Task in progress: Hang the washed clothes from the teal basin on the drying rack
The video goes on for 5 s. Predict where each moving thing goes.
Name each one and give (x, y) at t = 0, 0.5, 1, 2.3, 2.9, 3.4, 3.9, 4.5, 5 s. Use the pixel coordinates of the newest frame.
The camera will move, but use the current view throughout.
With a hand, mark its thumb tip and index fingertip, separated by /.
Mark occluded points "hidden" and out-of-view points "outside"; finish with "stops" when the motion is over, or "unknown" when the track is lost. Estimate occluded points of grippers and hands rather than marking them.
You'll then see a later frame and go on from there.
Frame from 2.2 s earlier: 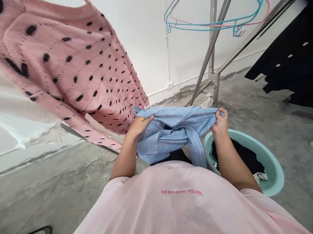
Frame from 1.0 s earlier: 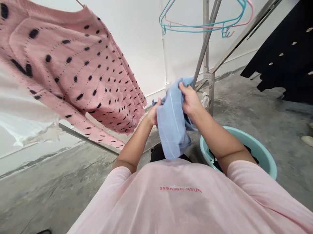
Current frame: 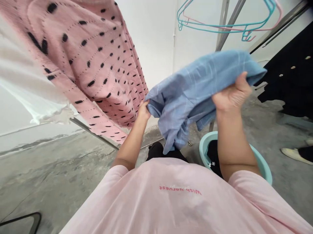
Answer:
blue checked shirt: (191, 94) (166, 110) (167, 85) (163, 125) (159, 142) (159, 135) (164, 113) (169, 102) (160, 108)
teal hanger: (225, 19) (225, 19) (225, 19) (225, 19) (216, 5) outside (220, 77) (207, 84) (224, 86)
right hand: (237, 72)/(248, 54) (195, 124)/(192, 120) (193, 114)/(193, 110) (192, 91)/(190, 83) outside (243, 21)/(256, 22) (235, 79)/(224, 80) (219, 81)/(210, 85) (235, 86)/(220, 90)

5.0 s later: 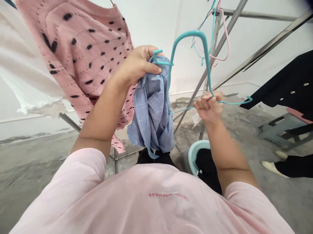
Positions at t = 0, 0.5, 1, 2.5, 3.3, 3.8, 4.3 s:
blue checked shirt: (153, 112) (151, 112) (160, 113) (179, 119) (166, 122) (154, 118) (161, 118)
teal hanger: (208, 98) (188, 110) (203, 96) (203, 92) (182, 98) (181, 94) hidden
left hand: (161, 72)/(162, 59) (160, 74)/(164, 64) (141, 70)/(143, 64) (145, 82)/(146, 87) (159, 89)/(159, 91) (155, 81)/(157, 78) unknown
right hand: (215, 98)/(205, 100) (191, 110)/(184, 113) (200, 96)/(197, 97) (204, 86)/(207, 89) (191, 99)/(189, 95) (175, 127)/(173, 119) (195, 100)/(195, 104)

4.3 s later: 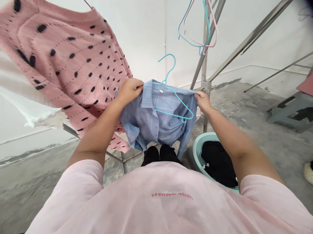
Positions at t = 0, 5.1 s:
blue checked shirt: (160, 117) (142, 90)
right hand: (193, 94)/(193, 98) (204, 8)/(218, 6)

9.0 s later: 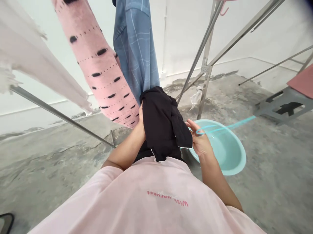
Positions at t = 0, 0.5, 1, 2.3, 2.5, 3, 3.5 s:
teal hanger: (215, 129) hidden hidden hidden hidden hidden (173, 110)
black top with white lace collar: (164, 124) (170, 128) (176, 132) (144, 142) (128, 151) (113, 155) (132, 127)

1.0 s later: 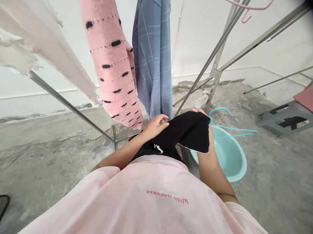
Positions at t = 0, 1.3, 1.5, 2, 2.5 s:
black top with white lace collar: (181, 133) (151, 138) (137, 144) (122, 146) (143, 122)
left hand: (169, 125)/(169, 120) (148, 121)/(156, 116) (135, 123)/(146, 120) (118, 135)/(122, 127) (125, 92)/(128, 92)

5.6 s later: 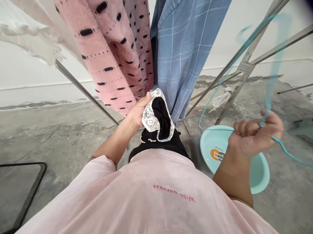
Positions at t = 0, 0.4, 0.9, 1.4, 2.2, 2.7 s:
teal hanger: (254, 110) (243, 114) (216, 110) (197, 114) (197, 113) (200, 116)
black top with white lace collar: (158, 120) (166, 119) (165, 118) (163, 116) (173, 118) (177, 127)
left hand: (155, 89)/(159, 95) (170, 92)/(173, 87) (169, 88)/(172, 84) (160, 92)/(160, 89) (149, 97)/(154, 92) (179, 109)/(182, 91)
right hand: (276, 125)/(264, 115) outside/(263, 127) (227, 114)/(211, 119) (203, 114)/(195, 118) (198, 113)/(198, 119) (184, 116)/(192, 123)

